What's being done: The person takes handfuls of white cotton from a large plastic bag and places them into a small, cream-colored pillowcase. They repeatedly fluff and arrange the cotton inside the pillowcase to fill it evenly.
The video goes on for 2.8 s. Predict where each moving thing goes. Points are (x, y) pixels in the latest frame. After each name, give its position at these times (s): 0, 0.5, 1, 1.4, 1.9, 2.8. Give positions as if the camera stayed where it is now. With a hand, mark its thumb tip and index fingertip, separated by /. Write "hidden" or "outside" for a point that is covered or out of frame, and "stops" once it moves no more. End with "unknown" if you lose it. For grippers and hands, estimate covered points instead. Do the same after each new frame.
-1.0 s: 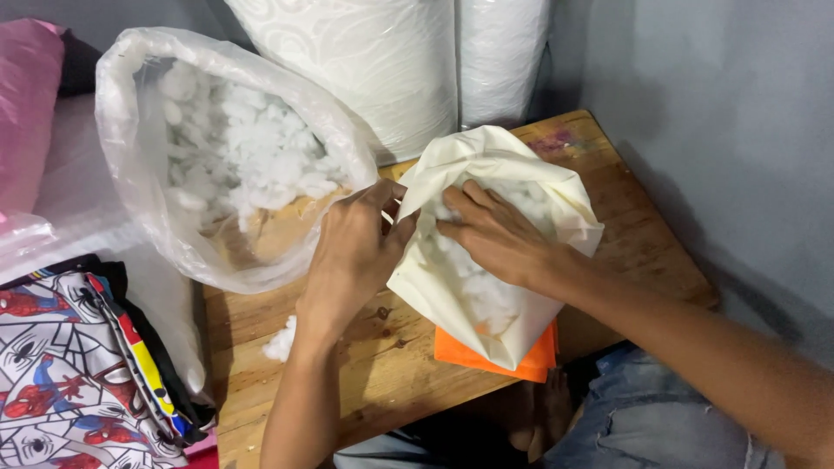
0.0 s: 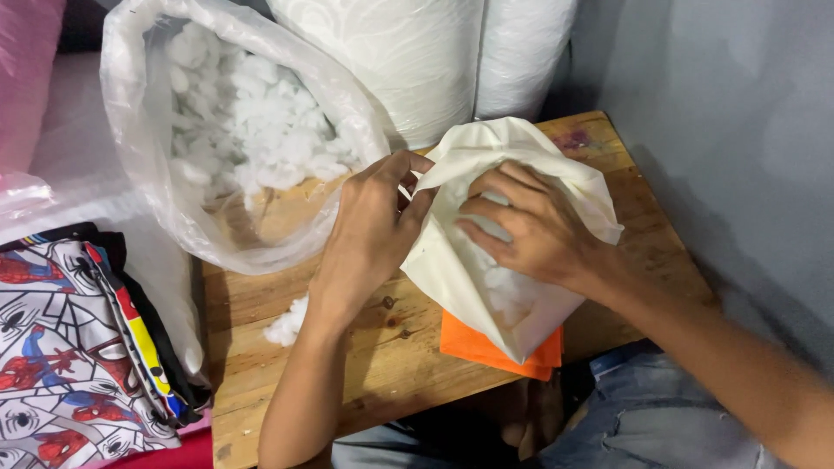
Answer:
small white cotton clump: (287, 323) (287, 323) (287, 323) (287, 323) (350, 318) (563, 212)
left hand: (427, 189)/(434, 173) (429, 195)/(435, 177) (445, 226)/(428, 186) (356, 324)/(320, 262) (354, 313)/(345, 289) (574, 209)/(541, 206)
right hand: (460, 223)/(463, 213) (480, 217)/(480, 209) (502, 249)/(494, 228) (518, 267)/(501, 245) (526, 279)/(507, 252) (573, 198)/(575, 188)

